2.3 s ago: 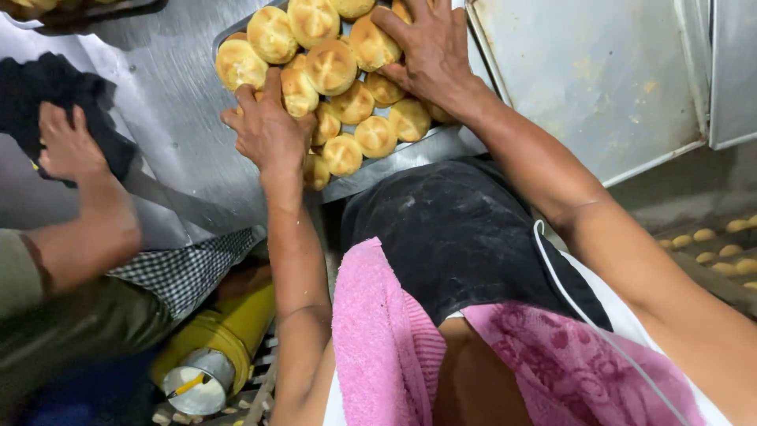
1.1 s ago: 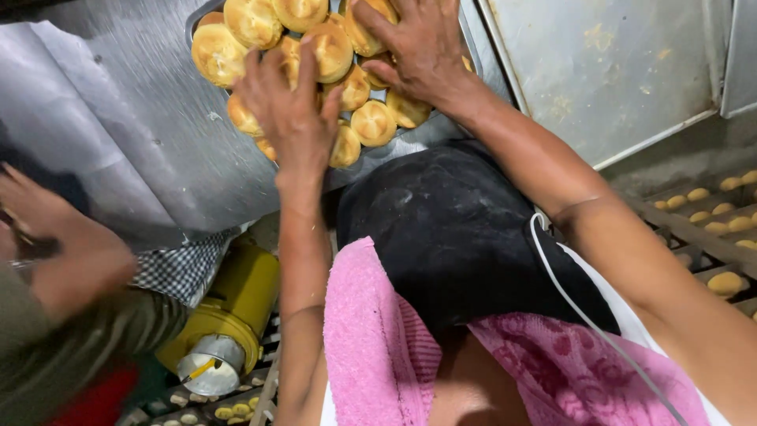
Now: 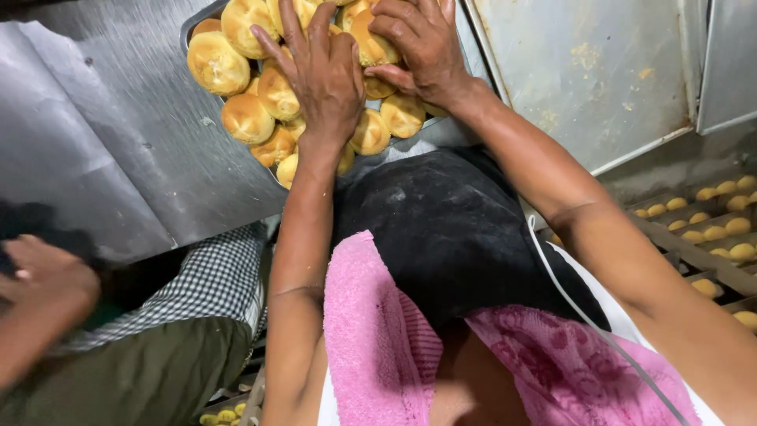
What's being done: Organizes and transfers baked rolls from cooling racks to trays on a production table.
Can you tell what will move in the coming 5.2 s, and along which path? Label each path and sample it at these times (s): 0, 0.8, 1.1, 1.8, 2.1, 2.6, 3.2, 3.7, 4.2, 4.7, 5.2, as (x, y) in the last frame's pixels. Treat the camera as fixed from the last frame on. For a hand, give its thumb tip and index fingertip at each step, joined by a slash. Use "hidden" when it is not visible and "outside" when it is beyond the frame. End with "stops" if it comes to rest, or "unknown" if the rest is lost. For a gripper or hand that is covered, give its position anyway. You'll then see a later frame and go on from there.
stack of empty grey baking sheets: (731, 59) (731, 59) (731, 59) (731, 59) (731, 59) outside outside outside outside outside outside
stack of stained empty baking sheets: (585, 71) (585, 71) (585, 71) (585, 71) (585, 71) (585, 71) (585, 71) (585, 71) (585, 71) (608, 26) (643, 3)
left hand: (347, 45)/(345, 52) (347, 190)/(327, 158) (434, 161)/(440, 129) (525, 170)/(516, 143) (644, 178)/(632, 150) outside/(750, 79) outside/(738, 61) outside outside (526, 178)/(508, 167) (544, 127)/(542, 137)
right hand: (373, 72)/(380, 29) (372, 79)/(375, 30) (475, 111)/(501, 74) (676, 179)/(661, 176) outside outside outside outside outside outside (687, 69)/(677, 63)

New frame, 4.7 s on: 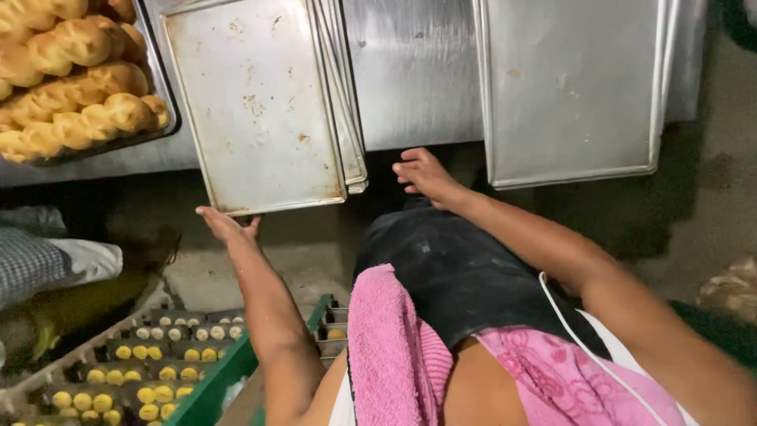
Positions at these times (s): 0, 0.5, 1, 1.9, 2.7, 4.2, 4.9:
stack of stained empty baking sheets: (260, 104) (273, 93) (314, 133) (614, 82) (653, 43) outside outside
left hand: (198, 209)/(217, 202) (225, 172)/(248, 185) (255, 170)/(279, 189) (517, 110)/(474, 118) (545, 64)/(496, 61) outside outside
right hand: (399, 166)/(403, 157) (358, 159)/(363, 155) (389, 164)/(395, 165) (646, 132)/(642, 132) (702, 122)/(679, 119) (387, 424)/(395, 424) outside

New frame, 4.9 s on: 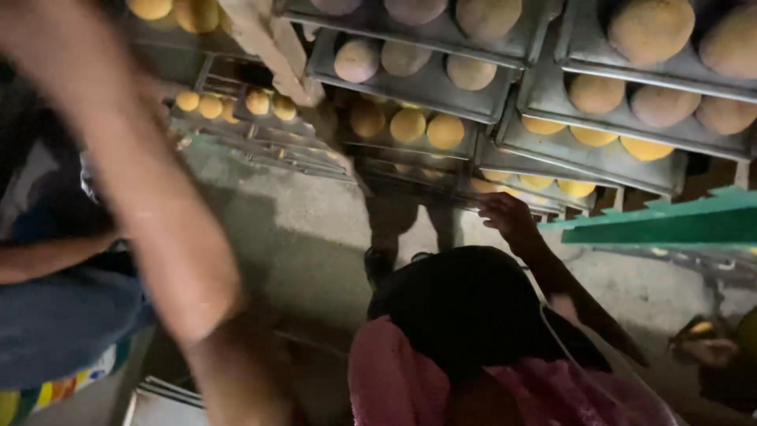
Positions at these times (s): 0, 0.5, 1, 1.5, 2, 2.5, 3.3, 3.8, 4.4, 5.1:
row of five baked rolls: hidden hidden hidden hidden hidden (393, 422) outside outside outside outside
left hand: outside outside (186, 51)/(176, 30) (129, 223)/(118, 208) outside outside outside outside outside outside
right hand: (485, 216)/(482, 204) (482, 224)/(481, 216) (468, 227)/(468, 221) (418, 200)/(416, 194) (350, 235)/(342, 231) (317, 313)/(328, 330) outside outside outside outside

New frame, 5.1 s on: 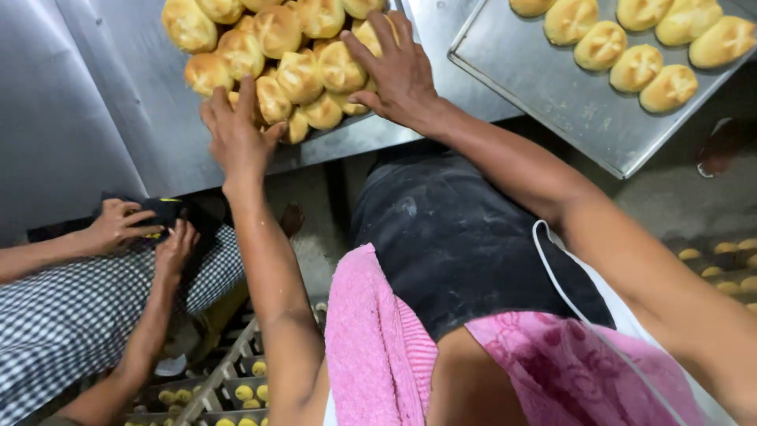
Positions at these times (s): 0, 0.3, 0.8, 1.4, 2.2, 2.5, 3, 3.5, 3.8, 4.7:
metal tray piled with rolls: (296, 53) (296, 53) (296, 53) (296, 53) (231, 57) (234, 73) (255, 95) (182, 101) (117, 94) (60, 122)
left hand: (279, 132)/(250, 83) (281, 131)/(246, 84) (274, 139)/(228, 130) (302, 158)/(299, 153) (239, 155)/(238, 149) (312, 172)/(305, 168) (353, 172)/(346, 173) (253, 202)/(250, 199) (161, 193)/(160, 190) (177, 262)/(175, 255)
right hand: (355, 103)/(348, 42) (371, 88)/(365, 34) (413, 46)/outside (427, 4)/outside (326, 11)/(338, 49) (327, 37)/(330, 60) (354, 92)/(358, 82) (264, 119)/(273, 127) (181, 138)/(192, 150) (226, 218)/(229, 209)

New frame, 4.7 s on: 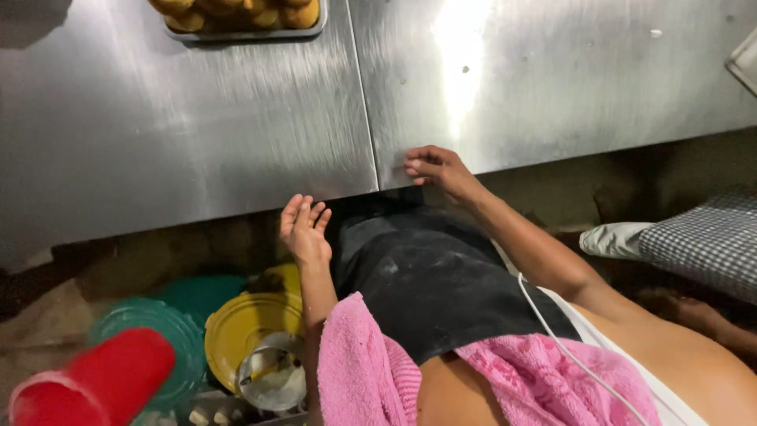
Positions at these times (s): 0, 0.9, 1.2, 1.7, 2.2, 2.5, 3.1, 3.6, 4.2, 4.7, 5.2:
baking sheet with rows of rolls: (745, 59) hidden hidden hidden hidden hidden hidden (756, 106) (713, 83) (535, 128) (351, 163)
left hand: (305, 208)/(299, 199) (176, 214)/(173, 203) (200, 203)/(200, 191) (200, 215)/(198, 203) (95, 313)/(90, 307) (135, 258)/(131, 249) (266, 160)/(261, 148) (371, 120)/(359, 110) (334, 144)/(325, 135) (244, 214)/(242, 206) (239, 227)/(259, 227)
right hand: (418, 165)/(410, 159) (297, 223)/(300, 209) (331, 259)/(338, 245) (380, 207)/(381, 203) (218, 82)/(212, 74) (162, 271)/(149, 253) (619, 181)/(625, 177) outside/(754, 132) (679, 142)/(669, 133) (523, 199)/(523, 192) (393, 214)/(395, 199)

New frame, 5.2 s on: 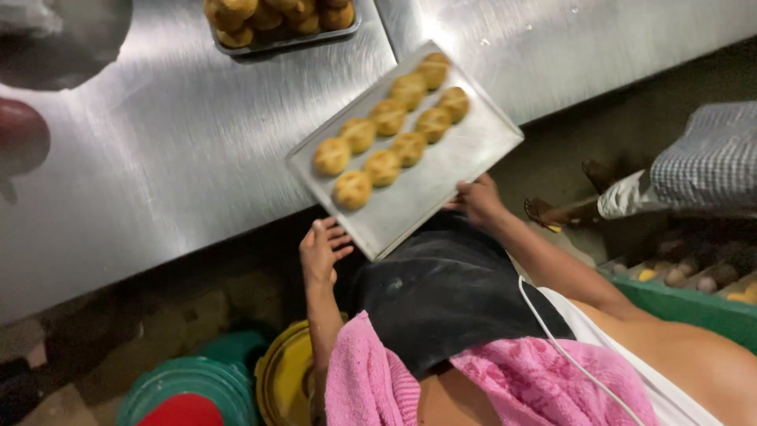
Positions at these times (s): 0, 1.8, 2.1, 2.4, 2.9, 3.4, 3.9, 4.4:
metal tray piled with rolls: (284, 21) hidden hidden outside stops
baking sheet with rows of rolls: (405, 150) (269, 133) (256, 123) (267, 111) stops
left hand: (318, 223)/(333, 223) (293, 224)/(297, 222) (286, 214)/(293, 214) (290, 211)/(288, 208) (302, 184)/(303, 180) (308, 219)/(310, 215) (328, 225)/(326, 218) (330, 226)/(327, 220)

